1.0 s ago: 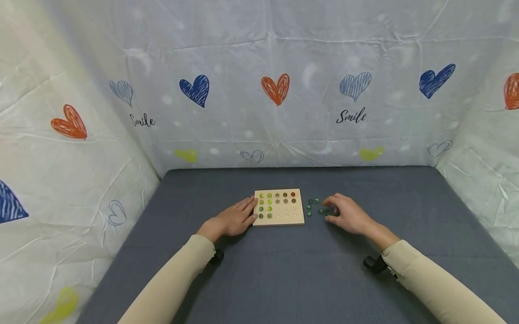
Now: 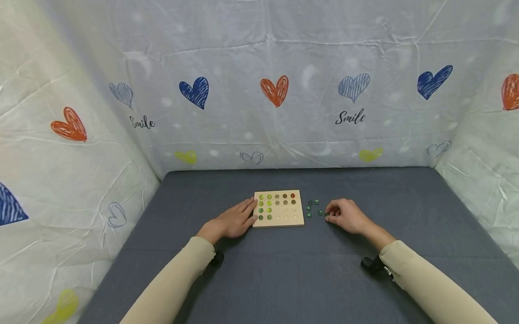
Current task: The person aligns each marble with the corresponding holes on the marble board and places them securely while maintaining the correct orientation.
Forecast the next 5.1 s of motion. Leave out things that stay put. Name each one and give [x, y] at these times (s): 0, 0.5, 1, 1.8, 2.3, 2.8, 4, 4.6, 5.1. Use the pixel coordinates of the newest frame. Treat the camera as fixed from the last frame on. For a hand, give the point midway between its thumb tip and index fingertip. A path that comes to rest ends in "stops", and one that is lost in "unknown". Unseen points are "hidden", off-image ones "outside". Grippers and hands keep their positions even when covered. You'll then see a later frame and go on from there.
green glass marble: [328, 214] [324, 211] [317, 209] [304, 207] [295, 207] [287, 207] [277, 209] stops
right hand: [308, 214] [306, 211] [299, 209] [285, 207] [277, 206] [270, 206] [261, 207] [264, 209] [277, 212]

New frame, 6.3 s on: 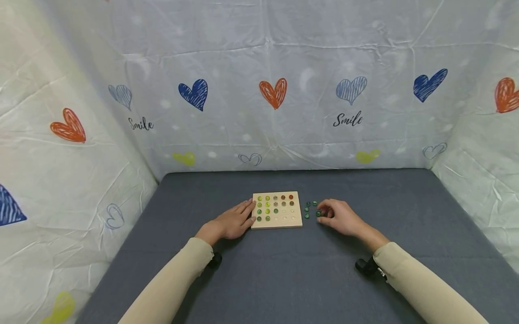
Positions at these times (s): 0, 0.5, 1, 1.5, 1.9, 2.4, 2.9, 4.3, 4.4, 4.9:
green glass marble: [319, 214] [318, 213] [319, 212] [319, 209] [316, 208] [309, 209] [300, 210] [277, 217] stops
right hand: [300, 213] [299, 211] [300, 212] [301, 209] [298, 208] [291, 209] [282, 210] [260, 216] stops

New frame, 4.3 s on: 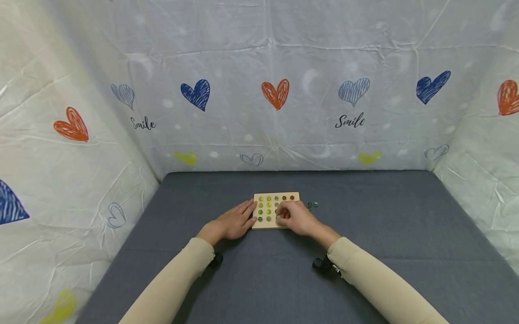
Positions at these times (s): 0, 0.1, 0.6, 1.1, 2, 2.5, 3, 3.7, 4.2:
right hand: [261, 216] [261, 216] [260, 217] [266, 217] [294, 214] [303, 207] [303, 203] [298, 203] [298, 204]

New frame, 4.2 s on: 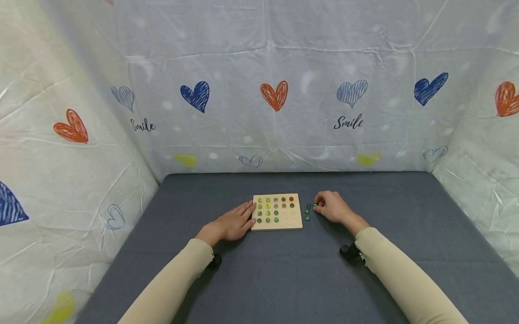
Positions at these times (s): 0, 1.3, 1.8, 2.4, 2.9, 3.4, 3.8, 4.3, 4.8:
green glass marble: [315, 205] [304, 207] [294, 208] [287, 210] stops
right hand: [297, 205] [286, 208] [276, 208] [269, 209] [268, 211] [269, 210] [274, 209] [289, 210] [297, 208]

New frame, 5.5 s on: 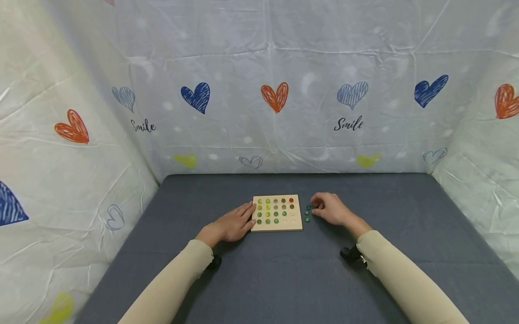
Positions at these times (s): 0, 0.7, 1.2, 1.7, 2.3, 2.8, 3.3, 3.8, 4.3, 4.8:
dark green glass marble: [309, 207] [309, 207] [312, 208] [315, 208] [307, 211] [302, 213] [297, 214] [289, 216] [286, 219] [285, 220]
right hand: [294, 205] [291, 206] [295, 207] [297, 207] [290, 211] [284, 214] [279, 214] [271, 217] stops

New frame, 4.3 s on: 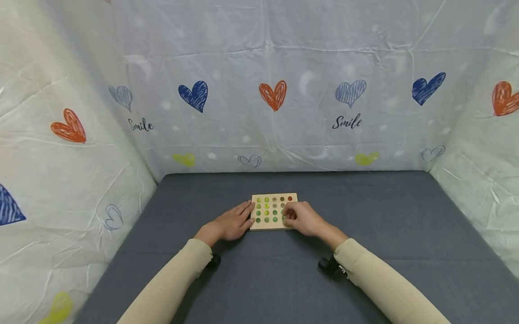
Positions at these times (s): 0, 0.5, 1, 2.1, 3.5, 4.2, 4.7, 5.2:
green glass marble: [305, 211] [305, 211] [305, 211] [305, 211] [305, 210] [305, 206] [299, 207] [291, 210]
right hand: [268, 217] [267, 217] [273, 214] [293, 206] [288, 208] [288, 207] [280, 208] [274, 209]

